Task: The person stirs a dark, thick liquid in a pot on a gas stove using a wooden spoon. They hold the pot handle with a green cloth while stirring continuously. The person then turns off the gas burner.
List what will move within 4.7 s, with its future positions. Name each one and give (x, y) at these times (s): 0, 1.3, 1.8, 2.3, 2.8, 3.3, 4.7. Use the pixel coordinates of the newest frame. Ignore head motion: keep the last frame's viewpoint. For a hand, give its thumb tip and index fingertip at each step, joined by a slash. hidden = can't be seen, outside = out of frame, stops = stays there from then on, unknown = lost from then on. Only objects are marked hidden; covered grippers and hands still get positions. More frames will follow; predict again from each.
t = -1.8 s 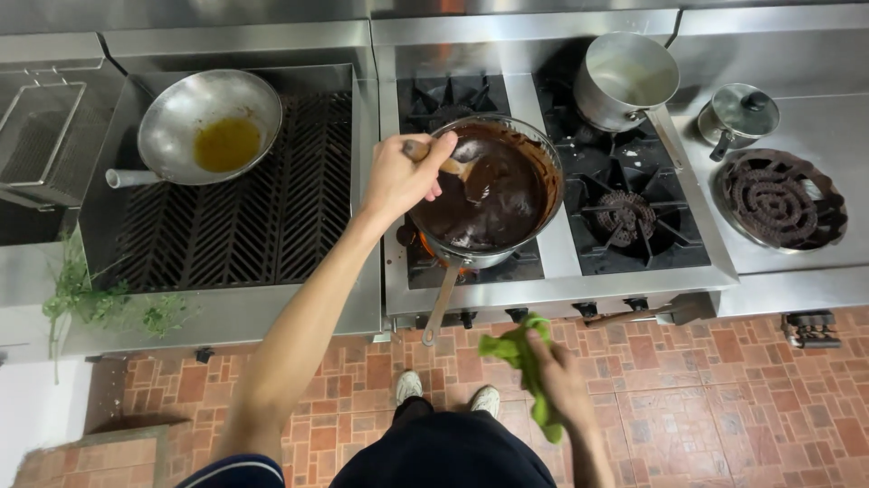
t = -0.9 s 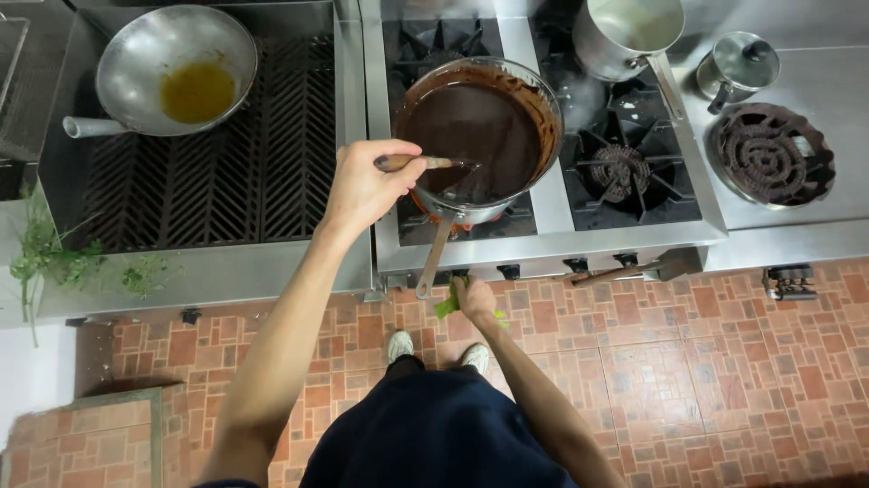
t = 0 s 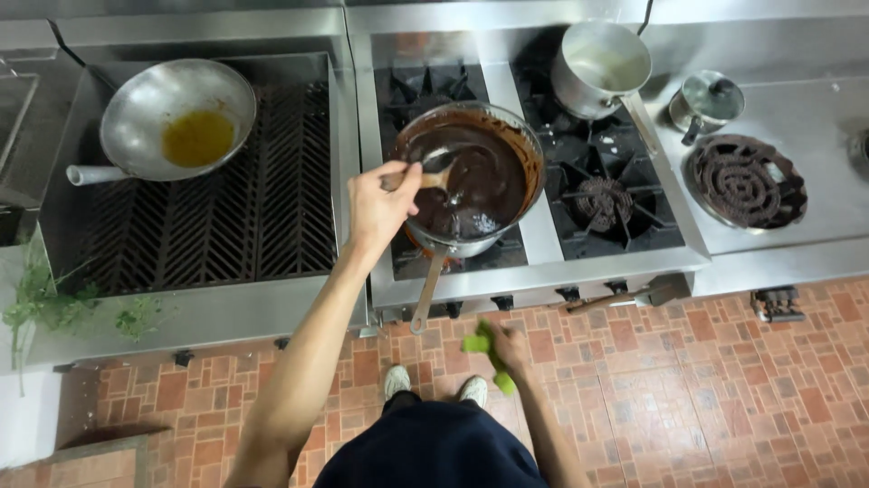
wooden spoon: (422, 179) (379, 188) (397, 142) (492, 145) (448, 197) (437, 197) (407, 172)
green cloth: (486, 352) hidden hidden (567, 436) (534, 196) (539, 195) (695, 401)
left hand: (415, 170)/(421, 174) (360, 169)/(371, 190) (383, 113)/(394, 140) (509, 145)/(507, 158) (461, 198)/(464, 201) (450, 198)/(451, 200) (400, 165)/(408, 169)

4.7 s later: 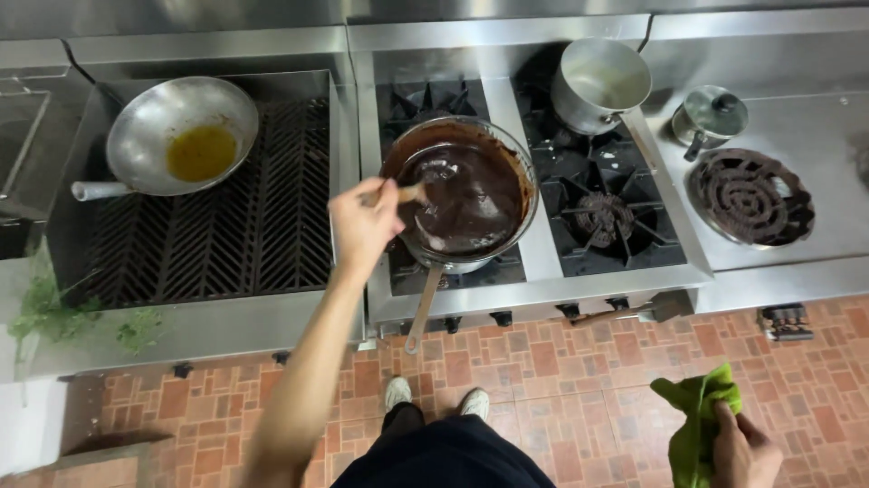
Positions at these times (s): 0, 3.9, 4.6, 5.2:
wooden spoon: (402, 194) (436, 157) (439, 175) (449, 175)
green cloth: (697, 423) (714, 418) (530, 262) (538, 256)
left hand: (394, 187)/(403, 191) (428, 78)/(431, 106) (451, 93)/(451, 121) (458, 94)/(455, 127)
right hand: (720, 403)/(723, 416) (705, 410)/(716, 407) (534, 225)/(540, 218) (536, 223)/(536, 237)

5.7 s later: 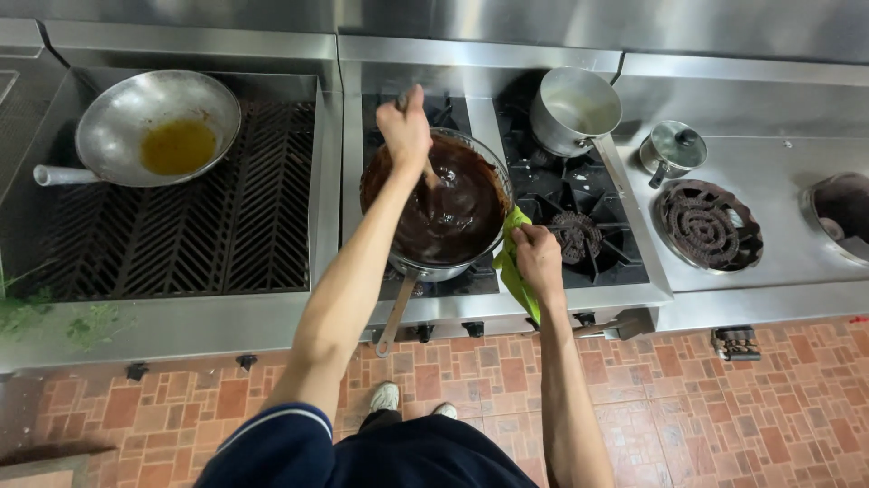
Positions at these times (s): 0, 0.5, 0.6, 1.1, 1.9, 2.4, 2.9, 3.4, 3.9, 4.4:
green cloth: (512, 263) (518, 266) (530, 276) (424, 363) (421, 359) (421, 359) stops
left hand: (420, 87)/(425, 114) (399, 95)/(404, 114) (405, 91)/(409, 114) (419, 89)/(412, 126) stops
right hand: (517, 231)/(517, 248) (517, 235)/(520, 233) (548, 261)/(532, 227) (419, 330)/(425, 343) (427, 331)/(425, 343) (427, 329)/(425, 338) (425, 328)/(423, 338) (425, 326)/(419, 336) (424, 326)/(419, 336) (421, 326)/(418, 328)

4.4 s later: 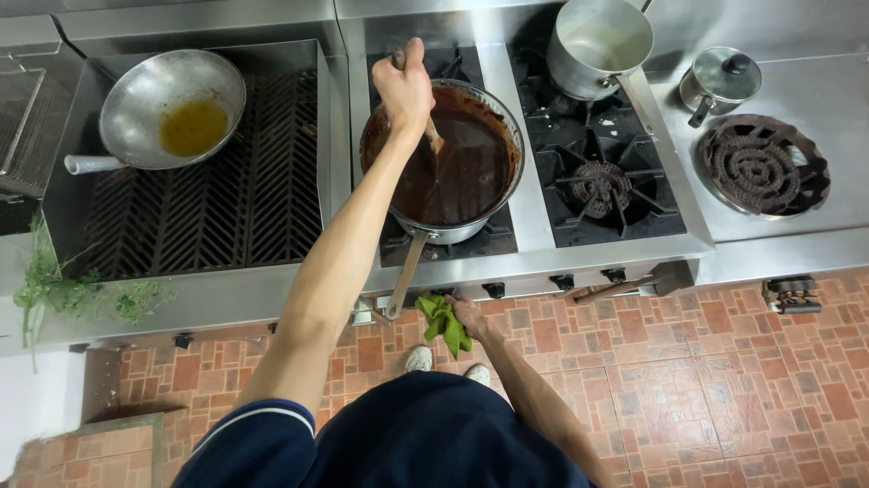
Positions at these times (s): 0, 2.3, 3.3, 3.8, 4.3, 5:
wooden spoon: (429, 126) (370, 72) (398, 68) (399, 71) (399, 72) (406, 78)
green cloth: (441, 323) (469, 326) (427, 302) (434, 305) (436, 304) (456, 319)
black stove knob: (444, 293) (461, 283) (453, 278) (459, 279) (459, 280) (451, 280)
left hand: (415, 41)/(413, 83) (354, 16)/(350, 30) (387, 20)/(380, 28) (388, 22)/(380, 31) (387, 20)/(381, 32) (395, 18)/(396, 38)

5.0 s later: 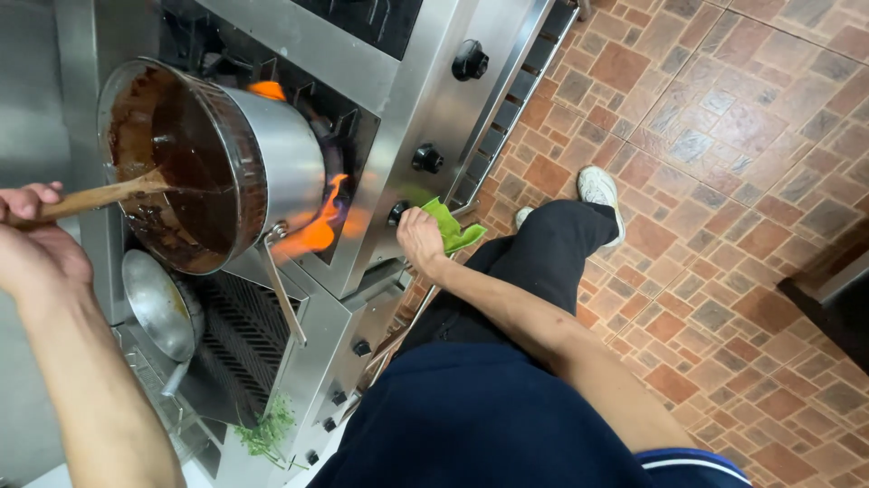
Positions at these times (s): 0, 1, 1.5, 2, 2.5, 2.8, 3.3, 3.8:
green cloth: (451, 228) (411, 254) (405, 246) (406, 249) (460, 244) stops
left hand: outside/(15, 211) outside outside outside outside outside stops
right hand: (412, 222)/(414, 218) (395, 217)/(411, 239) (394, 221)/(406, 231) (396, 219)/(408, 228) (395, 221)/(408, 223) (397, 222)/(409, 222) (398, 223)/(410, 223) (406, 225)/(411, 226)

